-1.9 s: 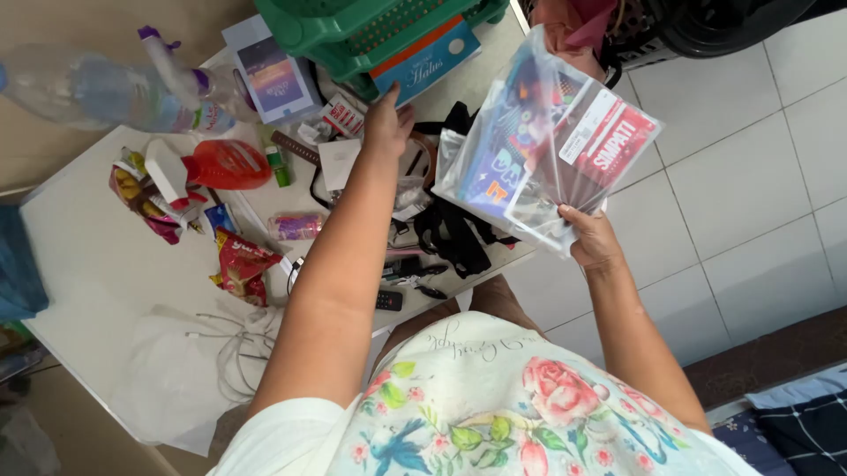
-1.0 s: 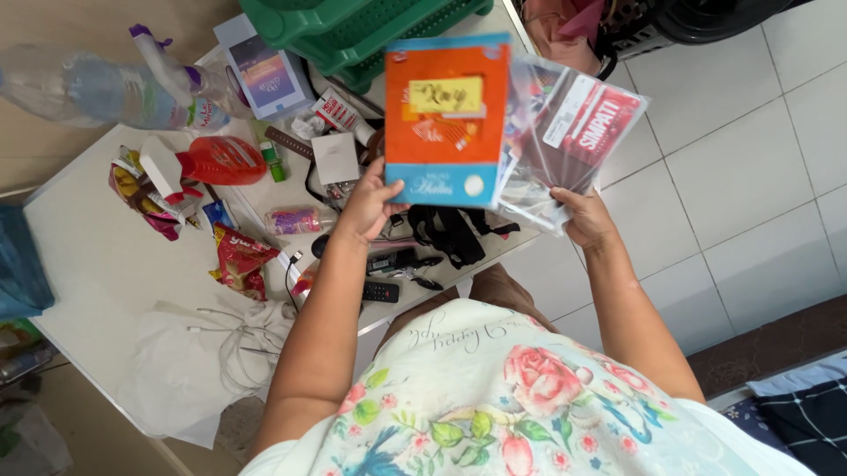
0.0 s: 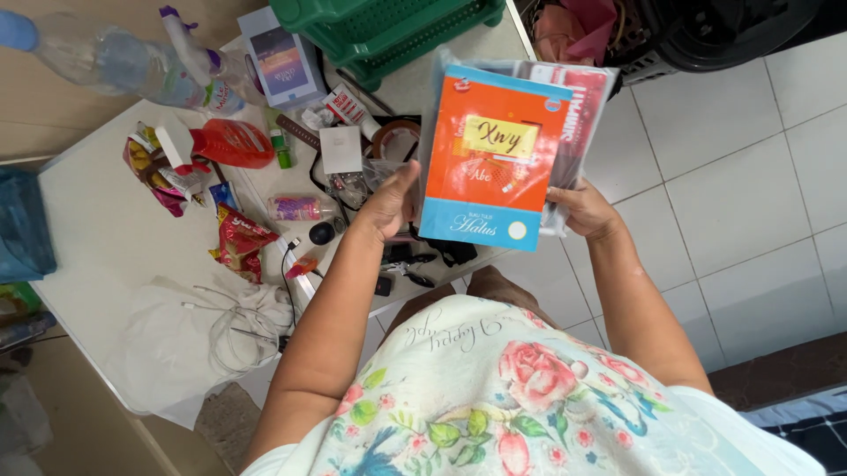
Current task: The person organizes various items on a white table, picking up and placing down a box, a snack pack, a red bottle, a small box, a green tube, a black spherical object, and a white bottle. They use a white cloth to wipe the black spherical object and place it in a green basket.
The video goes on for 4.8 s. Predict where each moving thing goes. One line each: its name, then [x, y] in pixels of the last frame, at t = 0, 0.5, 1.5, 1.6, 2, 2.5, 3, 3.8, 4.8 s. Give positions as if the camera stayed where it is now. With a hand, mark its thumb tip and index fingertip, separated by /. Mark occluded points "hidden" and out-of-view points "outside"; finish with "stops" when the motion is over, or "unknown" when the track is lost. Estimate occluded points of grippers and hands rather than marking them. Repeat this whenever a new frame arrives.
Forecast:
orange and blue notebook: [494, 156] [443, 125] [419, 45] [421, 50] [416, 29] [385, 78] hidden hidden hidden
books in clear plastic sleeve: [577, 126] [506, 94] [488, 15] [487, 19] [487, 6] hidden hidden hidden hidden
white wiping cloth: hidden [492, 185] [492, 185] [492, 185] [492, 185] [492, 185] [473, 183] [472, 192] [472, 192]
black fabric strap: [453, 251] [453, 251] [453, 251] [453, 251] [453, 251] [453, 251] [453, 251] [482, 226] [498, 231]
pink strawberry snack pack: hidden [512, 178] [512, 178] [512, 178] [512, 178] [512, 178] [512, 178] [512, 178] [585, 173]
left hand: [408, 168]/[427, 163] [414, 151]/[388, 121] [393, 60]/[364, 66] [391, 57]/[358, 67] [393, 72]/[359, 73] [371, 105]/[348, 98] [424, 253]/[419, 246] [428, 273]/[425, 265] [431, 272]/[429, 263]
right hand: [547, 191]/[535, 172] [497, 129]/[506, 106] [481, 29]/outside [481, 39]/[510, 37] [483, 21]/[517, 19] [524, 142]/[532, 119] [473, 207]/[482, 165] [488, 211]/[491, 199] [590, 190]/[601, 182]

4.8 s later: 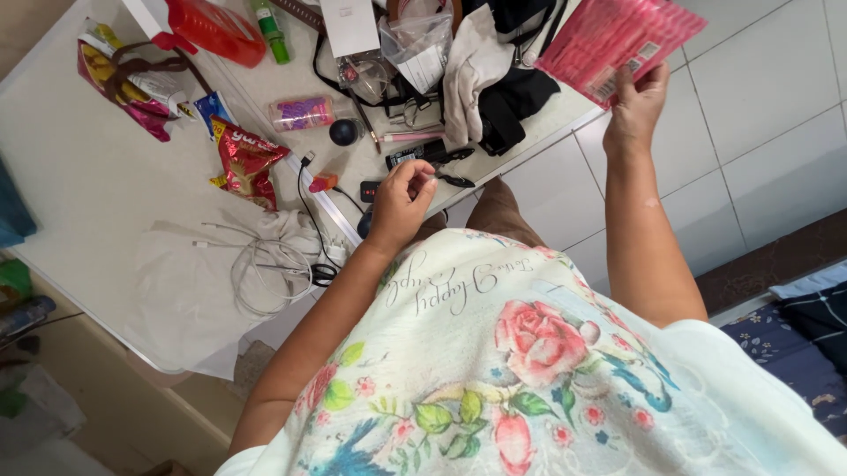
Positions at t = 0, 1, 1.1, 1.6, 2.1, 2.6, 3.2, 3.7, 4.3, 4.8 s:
white wiping cloth: [471, 69] [471, 69] [471, 69] [479, 62] [492, 114] [498, 138] [475, 134] [404, 127] [429, 87] [431, 137]
pink strawberry snack pack: [617, 40] [418, 128] [419, 128] [399, 133] [416, 134] [448, 113] [431, 110] [448, 99] [445, 132] [444, 118]
left hand: [434, 183]/[431, 172] [401, 147]/[400, 123] [402, 152]/[402, 126] [389, 161]/[397, 140] [406, 158]/[417, 149] [378, 124]/[415, 107] [407, 118]/[424, 95] [414, 116]/[430, 92] [419, 129]/[436, 115] [411, 116]/[433, 102]
right hand: [622, 63]/[637, 50] [520, 107]/[544, 80] [504, 108]/[539, 73] [485, 72]/[500, 60] [555, 62]/[520, 60] [497, 130]/[503, 84] [494, 119]/[517, 55] [435, 143]/[407, 117] [481, 65]/[460, 41] [501, 82]/[493, 60]

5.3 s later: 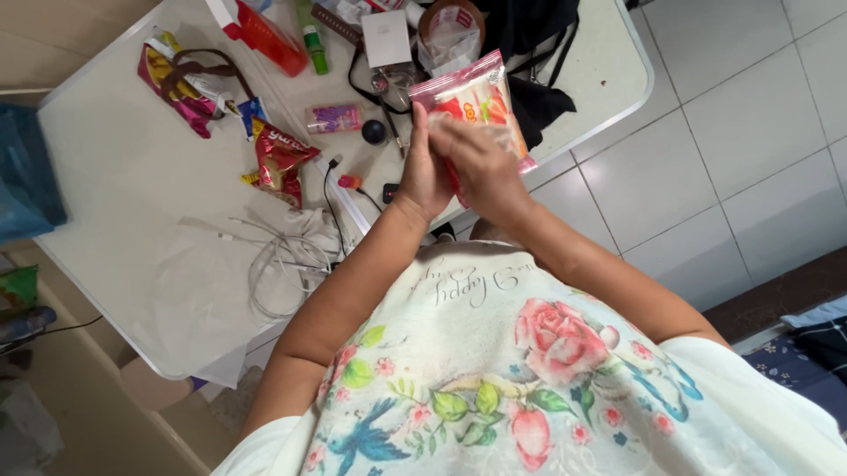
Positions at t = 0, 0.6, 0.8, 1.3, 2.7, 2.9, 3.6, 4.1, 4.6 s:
white wiping cloth: [479, 135] [461, 143] hidden hidden [526, 160] [545, 71] outside outside [468, 105]
pink strawberry snack pack: [474, 116] [470, 121] [456, 136] [475, 125] [487, 84] outside outside hidden hidden
yellow and magenta snack bundle with brown strap: [183, 82] [183, 82] [183, 82] [183, 82] [183, 82] [183, 82] [183, 82] [183, 82] [177, 125]
left hand: [409, 104]/[463, 112] [430, 121]/[456, 115] [419, 126]/[441, 119] [481, 153]/[439, 91] [484, 67]/[436, 33] [457, 84]/[424, 53] [379, 170]/[376, 158] [334, 190]/[333, 181] [193, 98]/[149, 121]
right hand: [454, 158]/[434, 130] [471, 173]/[453, 153] [506, 113]/[502, 91] [492, 132]/[493, 86] [498, 122]/[508, 93] [541, 33]/[548, 15] outside outside [456, 61]/[455, 70]

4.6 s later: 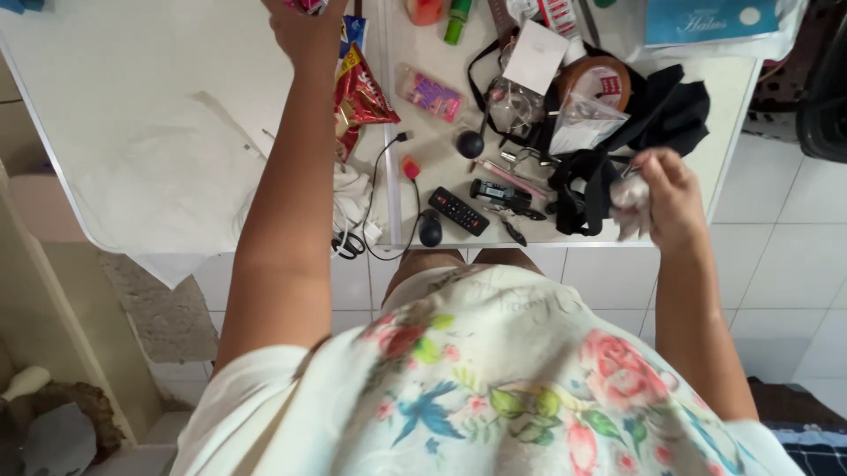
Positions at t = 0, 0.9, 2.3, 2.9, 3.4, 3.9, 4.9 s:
white wiping cloth: [630, 201] [518, 159] hidden hidden [777, 57] [672, 203] [734, 188]
yellow and magenta snack bundle with brown strap: [304, 7] [438, 122] outside hidden hidden hidden hidden
red Garuda peanut bag: [360, 99] [360, 99] [360, 99] [360, 99] [360, 99] [364, 106] [616, 190]
left hand: outside [442, 180]/[421, 137] outside/[818, 31] [593, 208]/[572, 177] [478, 192]/[461, 185] [374, 143]/[339, 95] [619, 204]/[621, 167]
right hand: [649, 160]/[640, 166] [518, 173]/[523, 142] outside unknown

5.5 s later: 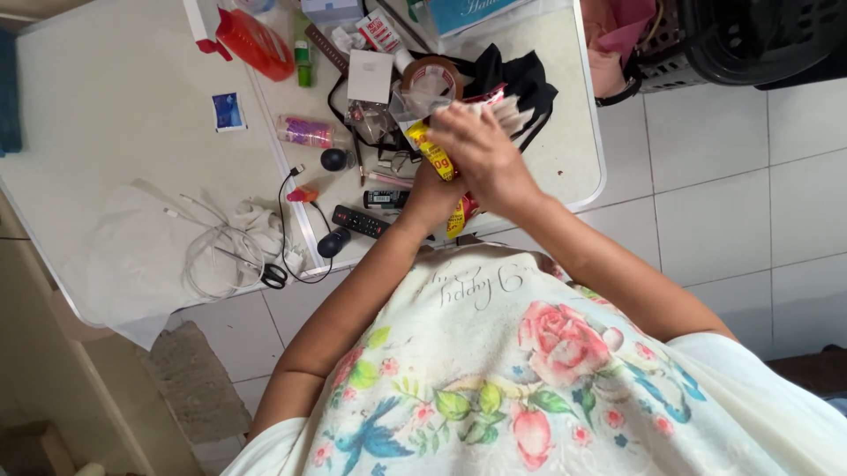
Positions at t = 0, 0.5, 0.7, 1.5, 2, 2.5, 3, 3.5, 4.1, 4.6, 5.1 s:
white wiping cloth: [495, 116] [480, 101] [504, 133] [502, 154] [515, 89] [506, 87] [496, 86] [508, 227] [409, 123] [529, 161] [583, 194]
red Garuda peanut bag: [450, 156] [449, 140] [453, 138] [454, 115] [507, 17] hidden hidden hidden hidden hidden hidden
red spray bottle with white trigger: [254, 44] [254, 44] [254, 44] [254, 44] [254, 44] [254, 44] [254, 44] [263, 47] [377, 143] [503, 184] [554, 193]
left hand: [479, 169]/[473, 139] [465, 149]/[463, 129] [462, 143]/[457, 126] [433, 101]/[428, 89] [478, 70]/[421, 37] [414, 208]/[405, 192] [313, 142]/[282, 134] [280, 42]/[269, 42] [425, 153]/[388, 122] [488, 159]/[473, 133] [542, 152]/[521, 107]
right hand: [466, 152]/[443, 133] [487, 141]/[474, 116] [487, 166]/[479, 142] [503, 140]/[489, 123] [520, 36]/[509, 39] outside [499, 33]/[482, 56] [517, 206]/[501, 195] [416, 149]/[407, 100] [521, 182]/[528, 146] [552, 205]/[550, 159]

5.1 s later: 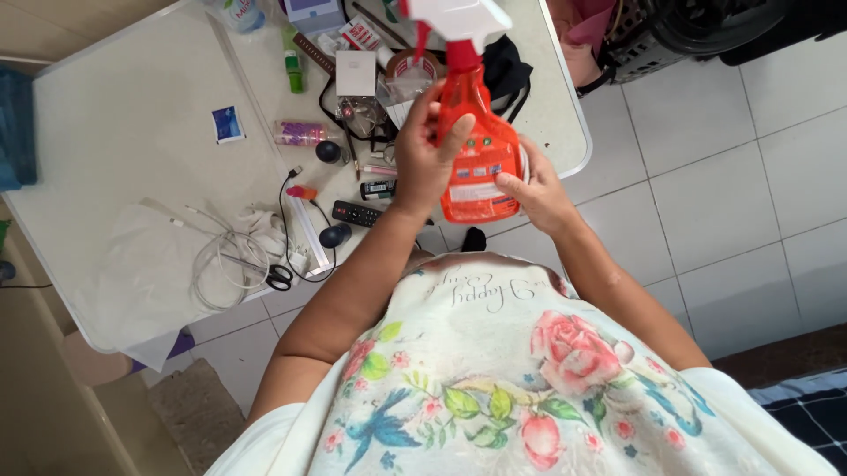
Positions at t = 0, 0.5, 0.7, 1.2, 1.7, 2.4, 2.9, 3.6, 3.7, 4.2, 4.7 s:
white wiping cloth: [524, 164] [496, 137] [467, 176] [396, 169] hidden hidden hidden [402, 137] [404, 140] [409, 145] hidden
red spray bottle with white trigger: [474, 152] [468, 152] [425, 161] [275, 169] [210, 179] [181, 105] [151, 27] outside outside outside outside
lavender box with sunset picture: [314, 13] [314, 13] [314, 13] [314, 13] outside [303, 15] [286, 7] [325, 43] [329, 44] [332, 51] [233, 69]
left hand: [469, 121]/[450, 83] [487, 146]/[471, 110] [442, 162]/[418, 130] [310, 177]/[273, 153] [246, 191]/[228, 176] [217, 122]/[190, 114] [218, 60]/[146, 28] outside outside outside [299, 111]/[268, 102]
right hand: [493, 176]/[492, 136] [507, 134]/[481, 101] [461, 146]/[443, 143] [395, 132]/[400, 158] [324, 24]/outside [323, 38]/[342, 11] [326, 29]/outside [388, 97]/[391, 79] [392, 99]/[396, 81] [398, 102]/[406, 83] [309, 143]/[321, 78]

